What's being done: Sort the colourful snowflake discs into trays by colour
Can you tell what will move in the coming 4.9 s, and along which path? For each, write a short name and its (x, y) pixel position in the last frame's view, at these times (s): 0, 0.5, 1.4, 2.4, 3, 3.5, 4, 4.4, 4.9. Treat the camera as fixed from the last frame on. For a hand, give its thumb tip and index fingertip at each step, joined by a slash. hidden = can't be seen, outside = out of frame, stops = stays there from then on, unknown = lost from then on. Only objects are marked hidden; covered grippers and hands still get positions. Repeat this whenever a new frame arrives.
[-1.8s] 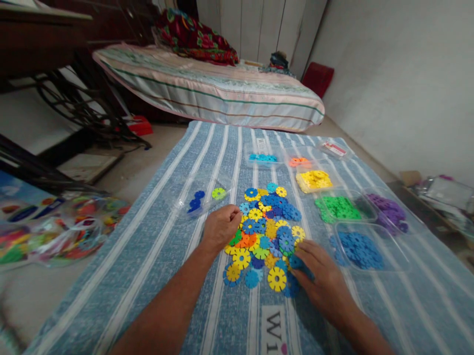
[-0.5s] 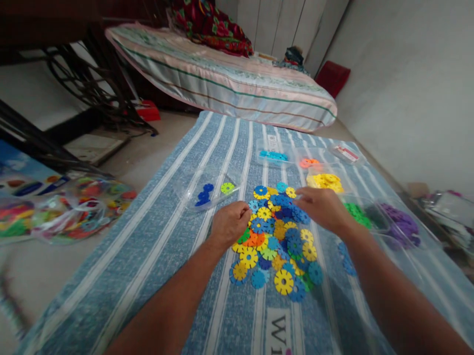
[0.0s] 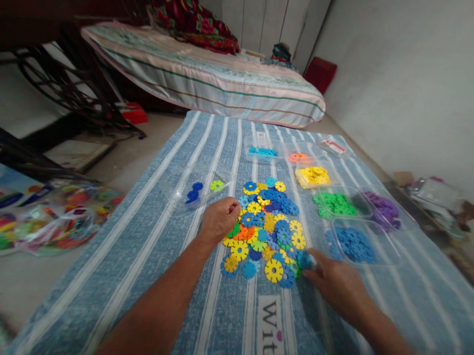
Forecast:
blue snowflake disc: (286, 278) (286, 278) (286, 278) (288, 281) (363, 240) hidden hidden hidden hidden
light blue snowflake disc: hidden hidden hidden hidden (300, 257) (296, 255) (277, 257) (272, 245) (273, 160)
right hand: (309, 270)/(306, 253) (309, 263)/(310, 267) (286, 244)/(287, 249) (291, 279)/(300, 284) (364, 240)/(369, 254) (295, 256)/(290, 259) (285, 261)/(282, 264) (276, 244)/(280, 251) (274, 156)/(274, 159)

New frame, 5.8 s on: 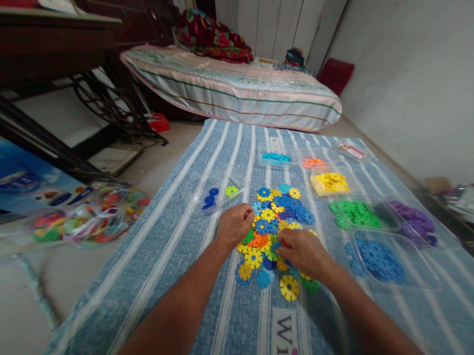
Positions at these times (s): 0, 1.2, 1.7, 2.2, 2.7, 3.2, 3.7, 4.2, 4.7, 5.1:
light blue snowflake disc: (264, 279) (265, 277) (278, 270) (286, 180) hidden hidden hidden hidden hidden hidden
green snowflake disc: (310, 284) (310, 284) (310, 284) (310, 284) (310, 284) (312, 281) (310, 280) (310, 283) (365, 225) hidden
right hand: (281, 247)/(283, 250) (271, 283)/(267, 279) (283, 273)/(288, 280) (283, 181)/(290, 185) (300, 188)/(301, 193) (320, 287)/(319, 293) (310, 287)/(309, 279) (323, 289)/(315, 289) (367, 230)/(363, 228) (307, 262)/(307, 247)

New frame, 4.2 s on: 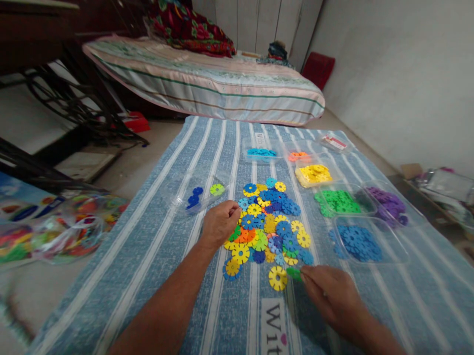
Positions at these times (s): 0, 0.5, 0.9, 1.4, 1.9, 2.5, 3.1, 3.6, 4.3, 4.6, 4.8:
green snowflake disc: (295, 273) (342, 213) hidden hidden hidden hidden hidden hidden hidden hidden hidden
blue snowflake disc: (290, 244) (290, 244) (293, 244) (290, 243) (339, 241) hidden hidden hidden hidden hidden hidden
green snowflake disc: hidden (289, 253) (289, 253) (289, 253) (289, 253) (290, 252) (291, 254) (362, 208) hidden hidden hidden
blue snowflake disc: hidden hidden hidden hidden hidden hidden hidden (296, 254) (295, 251) (296, 259) (314, 254)
right hand: (307, 278)/(301, 278) (345, 217)/(343, 216) (294, 254)/(294, 239) (293, 249)/(291, 242) (342, 249)/(338, 239) (295, 258)/(295, 243) (296, 257)/(292, 249) (355, 211)/(356, 208) (297, 257)/(294, 244) (300, 256)/(297, 256) (322, 253)/(318, 258)

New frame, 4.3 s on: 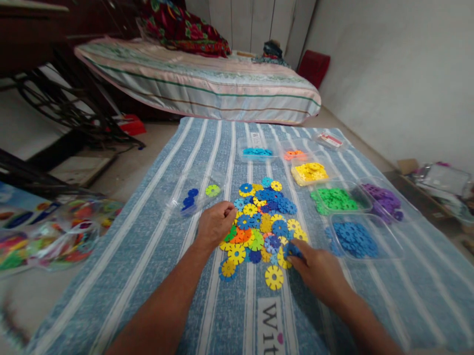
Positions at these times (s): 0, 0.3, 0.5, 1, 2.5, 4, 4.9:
blue snowflake disc: (291, 250) (292, 258) (309, 253) hidden hidden hidden hidden
yellow snowflake disc: (301, 236) (301, 236) (301, 236) (301, 236) (301, 236) (301, 236) (300, 247)
right hand: (293, 256)/(291, 243) (296, 255)/(293, 255) (317, 252)/(314, 256) (322, 253)/(320, 251) (297, 243)/(297, 248) (301, 241)/(301, 231) (306, 244)/(305, 253)

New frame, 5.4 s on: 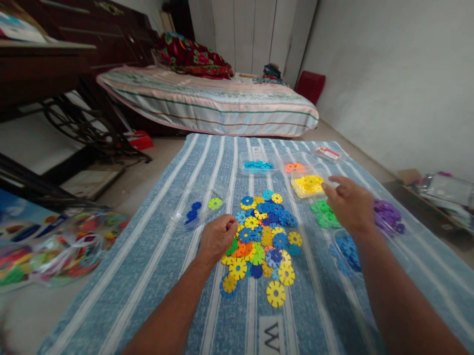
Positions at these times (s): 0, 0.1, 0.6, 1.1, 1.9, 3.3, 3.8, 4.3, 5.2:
yellow snowflake disc: (295, 239) (295, 239) (295, 237) (295, 238) (310, 198) hidden hidden hidden hidden
yellow snowflake disc: (276, 294) (276, 294) (276, 294) (276, 294) (276, 294) (276, 294) (276, 294) (277, 296) (319, 181)
left hand: (236, 223)/(236, 227) (236, 223)/(236, 227) (237, 223)/(236, 226) (237, 223)/(236, 226) (236, 223)/(236, 227) (237, 223)/(237, 226) (237, 225)/(239, 228) (249, 234)/(250, 239) (247, 232)/(248, 236)
right hand: (322, 187)/(324, 183) (309, 207)/(308, 204) (299, 239)/(296, 235) (295, 240)/(295, 236) (317, 196)/(318, 198) unknown

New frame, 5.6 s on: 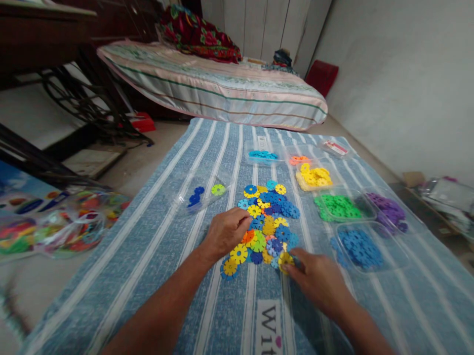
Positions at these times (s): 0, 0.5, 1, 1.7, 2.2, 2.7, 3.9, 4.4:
yellow snowflake disc: (286, 261) (286, 256) (320, 182) hidden hidden hidden hidden hidden
dark blue snowflake disc: hidden hidden hidden hidden (273, 237) (193, 193) hidden hidden
left hand: (248, 219)/(250, 223) (251, 221)/(251, 226) (254, 224)/(254, 228) (278, 246)/(273, 243) (275, 244)/(274, 246) (193, 191)/(190, 198) (265, 265)/(255, 256) (251, 257)/(250, 263)
right hand: (288, 264)/(290, 260) (293, 265)/(288, 263) (320, 189)/(320, 185) (300, 210)/(295, 211) stops

